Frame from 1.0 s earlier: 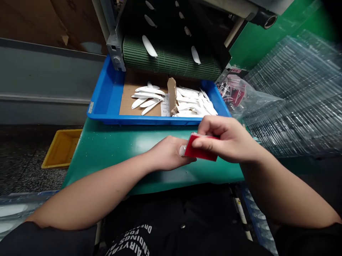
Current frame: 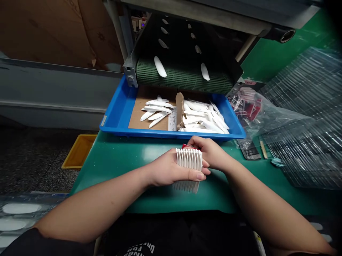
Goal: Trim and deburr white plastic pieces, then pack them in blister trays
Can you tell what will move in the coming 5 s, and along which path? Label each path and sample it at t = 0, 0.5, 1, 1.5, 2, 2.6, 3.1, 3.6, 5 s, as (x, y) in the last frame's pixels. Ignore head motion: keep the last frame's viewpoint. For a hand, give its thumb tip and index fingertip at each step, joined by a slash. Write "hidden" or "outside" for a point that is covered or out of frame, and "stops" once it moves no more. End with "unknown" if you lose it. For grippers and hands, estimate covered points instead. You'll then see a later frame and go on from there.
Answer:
red sanding pad: (188, 147) (186, 149) (184, 151) (184, 154) (185, 152) stops
stack of white plastic pieces: (189, 165) (189, 166) (190, 170) (192, 170) (195, 176) (191, 165) (190, 166) (190, 173) (191, 172)
left hand: (211, 181)/(207, 166) (203, 173)/(206, 166) (206, 183)/(209, 173) (209, 199)/(214, 178) (211, 202)/(218, 181) (210, 176)/(206, 167) (207, 174)/(209, 165) (193, 195)/(213, 175) (204, 182)/(210, 175)
right hand: (186, 151)/(191, 152) (189, 154)/(185, 153) (190, 148)/(186, 153) (189, 150)/(185, 153) (189, 150)/(186, 153) (200, 141)/(189, 151) (198, 142)/(189, 152) (196, 144)/(189, 154) (195, 145)/(190, 157)

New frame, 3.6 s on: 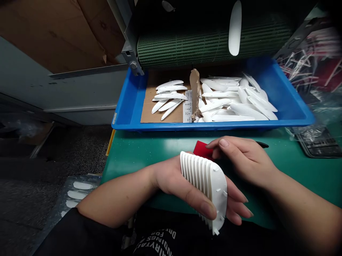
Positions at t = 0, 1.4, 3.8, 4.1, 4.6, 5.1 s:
red sanding pad: (204, 150) (204, 148) (209, 148) (213, 150) (248, 161) (290, 166)
stack of white plastic pieces: (204, 189) (207, 185) (198, 183) (185, 136) (191, 138) (202, 151)
left hand: (209, 226)/(245, 201) (226, 209)/(239, 191) (232, 208)/(238, 178) (210, 141)/(202, 129) (212, 139)/(203, 125) (224, 155)/(217, 147)
right hand: (217, 141)/(207, 152) (216, 142)/(209, 156) (201, 153)/(201, 171) (209, 155)/(209, 147) (249, 173)/(237, 153) (266, 171)/(263, 145)

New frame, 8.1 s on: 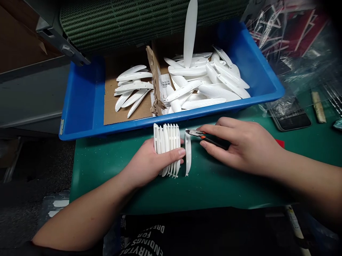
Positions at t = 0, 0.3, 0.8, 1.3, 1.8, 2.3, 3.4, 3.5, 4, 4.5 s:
black-handled flush cutters: (207, 137) (210, 144) (205, 144) (203, 144) (200, 146) (204, 145) (197, 153) (197, 153) (204, 152) (210, 146)
left hand: (186, 153)/(184, 143) (186, 149)/(184, 141) (187, 148)/(186, 144) (186, 149)/(182, 140) (187, 153)/(182, 141) (185, 152)/(182, 141) (191, 157)/(183, 140) (191, 157)/(183, 141) (189, 156)/(185, 139) (192, 156)/(183, 133)
right hand: (206, 143)/(198, 131) (203, 149)/(195, 136) (203, 150)/(194, 136) (202, 148)/(194, 134) (201, 149)/(193, 134) (203, 146)/(194, 133) (197, 152)/(190, 137) (197, 152)/(190, 137) (198, 151)/(192, 140) (203, 146)/(195, 134)

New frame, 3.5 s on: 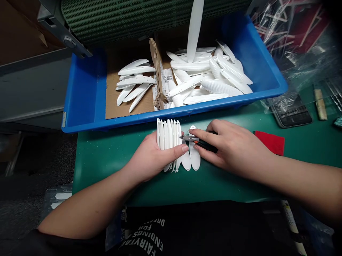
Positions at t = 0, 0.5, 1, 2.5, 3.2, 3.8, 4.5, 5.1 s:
black-handled flush cutters: (200, 142) (202, 141) (206, 134) (200, 143) (199, 142) (204, 134) (198, 142) (199, 143)
left hand: (192, 150)/(184, 135) (190, 149)/(186, 134) (193, 150)/(184, 128) (193, 146)/(185, 128) (191, 146)/(186, 129) (192, 145)/(186, 130) stops
right hand: (197, 146)/(191, 132) (199, 145)/(193, 134) (204, 140)/(196, 128) (198, 148)/(191, 133) (197, 147)/(190, 134) (202, 140)/(194, 128) (195, 145)/(189, 132) (196, 147)/(190, 134)

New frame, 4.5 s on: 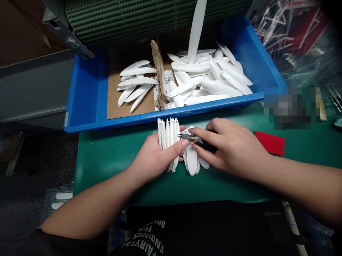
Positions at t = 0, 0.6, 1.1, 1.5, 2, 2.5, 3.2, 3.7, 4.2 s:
black-handled flush cutters: (199, 142) (199, 142) (201, 139) (199, 142) (200, 140) (202, 131) (202, 140) stops
left hand: (192, 141)/(186, 128) (193, 143)/(187, 129) (190, 139)/(185, 127) (194, 144)/(188, 128) (188, 137)/(184, 131) (190, 142)/(188, 137) (184, 138)/(178, 132) (189, 141)/(180, 130) (185, 141)/(177, 127)

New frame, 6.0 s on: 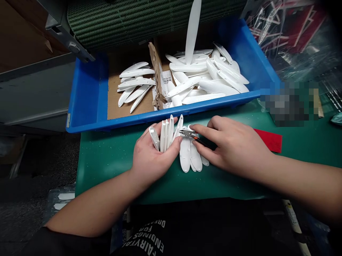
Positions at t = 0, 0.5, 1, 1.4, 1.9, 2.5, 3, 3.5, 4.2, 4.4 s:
black-handled flush cutters: (199, 137) (199, 139) (200, 136) (204, 129) (201, 138) (197, 141) (197, 142) (197, 142) (201, 134) (202, 132)
left hand: (181, 137)/(176, 120) (179, 138)/(176, 120) (179, 133)/(174, 120) (184, 132)/(182, 125) (184, 138)/(182, 129) (180, 144)/(182, 125) (181, 139)/(179, 122) stops
right hand: (195, 142)/(193, 130) (195, 143)/(192, 130) (196, 141)/(192, 129) (200, 135)/(195, 125) (197, 142)/(192, 130) (193, 145)/(188, 132) (194, 146)/(189, 134) (193, 147)/(189, 133) (197, 140)/(191, 128) (198, 139)/(192, 126)

